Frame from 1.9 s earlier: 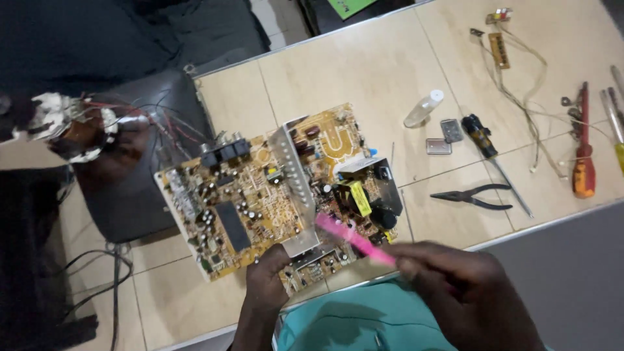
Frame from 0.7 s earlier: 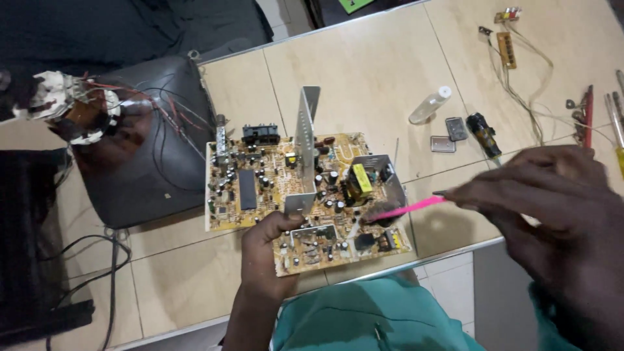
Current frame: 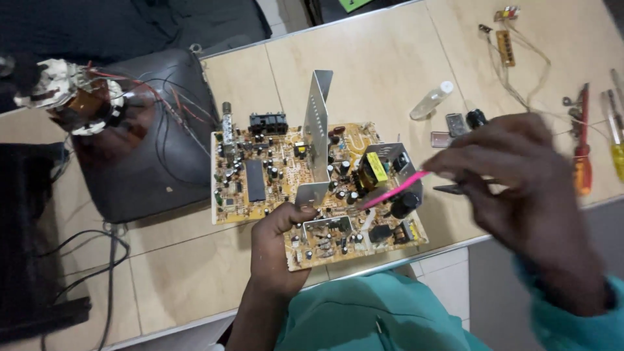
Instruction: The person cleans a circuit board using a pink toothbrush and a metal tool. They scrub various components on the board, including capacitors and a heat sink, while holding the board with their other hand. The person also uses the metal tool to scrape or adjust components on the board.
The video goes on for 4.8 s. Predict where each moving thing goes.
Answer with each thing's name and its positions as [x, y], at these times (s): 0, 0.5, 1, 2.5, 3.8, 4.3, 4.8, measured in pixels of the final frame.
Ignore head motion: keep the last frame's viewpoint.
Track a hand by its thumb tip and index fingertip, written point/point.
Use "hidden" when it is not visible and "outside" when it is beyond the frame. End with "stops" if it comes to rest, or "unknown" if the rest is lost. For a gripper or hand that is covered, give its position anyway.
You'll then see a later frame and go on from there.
circuit board with metal heat sink: [314, 190] [310, 192] [316, 199] [296, 191] [307, 197] [298, 185] [268, 193]
pink toothbrush: [402, 186] [408, 184] [397, 191] [411, 181] [399, 182] [518, 127] [394, 230]
left hand: [316, 253]/[315, 219] [331, 254]/[318, 220] [341, 255]/[324, 218] [311, 255]/[309, 224] [301, 214]/[298, 214] [301, 263]/[294, 223] [283, 247]/[276, 245]
right hand: [450, 170]/[435, 158] [451, 170]/[437, 156] [444, 164]/[428, 156] [459, 167]/[441, 168] [449, 168]/[424, 162] [567, 161]/[543, 147] [435, 269]/[430, 235]

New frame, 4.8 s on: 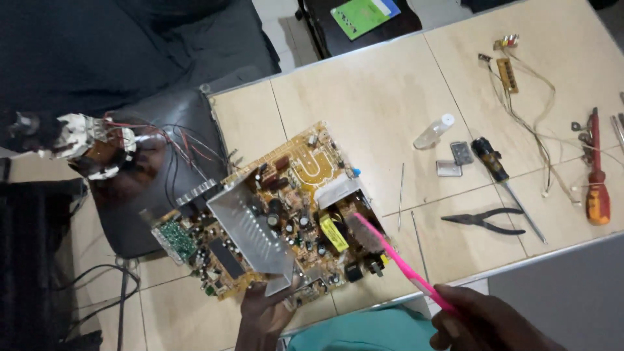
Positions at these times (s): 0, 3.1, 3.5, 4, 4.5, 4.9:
pink toothbrush: [405, 267] [426, 242] [409, 244] [361, 234] stops
right hand: [449, 311]/[442, 272] [501, 273]/[455, 243] [481, 299]/[438, 249] [403, 317]/[375, 259] [376, 297]/[361, 239] [388, 294]/[362, 253]

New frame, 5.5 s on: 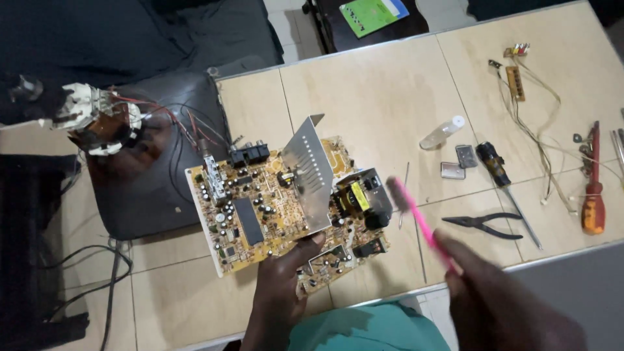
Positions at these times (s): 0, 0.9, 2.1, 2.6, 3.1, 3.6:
circuit board with metal heat sink: [288, 211] [277, 208] [281, 204] [282, 214] [275, 209] [287, 209]
pink toothbrush: [425, 228] [376, 228] [370, 212] [375, 234] [391, 232] [387, 191]
left hand: [298, 290]/[324, 240] [305, 249]/[321, 221] [331, 245]/[319, 232] [306, 261]/[337, 226] [290, 286]/[325, 232] [317, 286]/[332, 237]
right hand: [448, 278]/[431, 241] [411, 274]/[386, 240] [409, 282]/[387, 245] [405, 270]/[385, 231] [424, 281]/[406, 245] [417, 261]/[401, 231]

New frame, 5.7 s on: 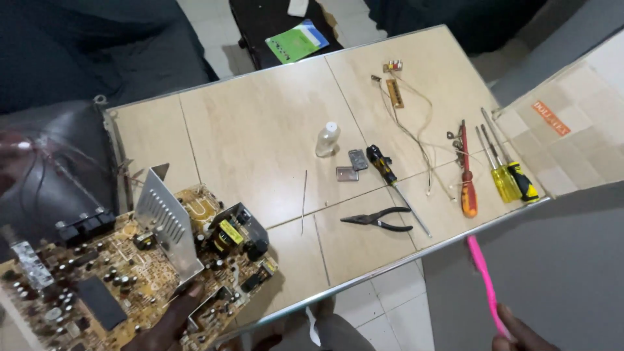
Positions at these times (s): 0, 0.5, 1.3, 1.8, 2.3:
circuit board with metal heat sink: hidden hidden [118, 301] [138, 293] [130, 303]
pink toothbrush: hidden hidden [448, 278] [481, 257] [456, 193]

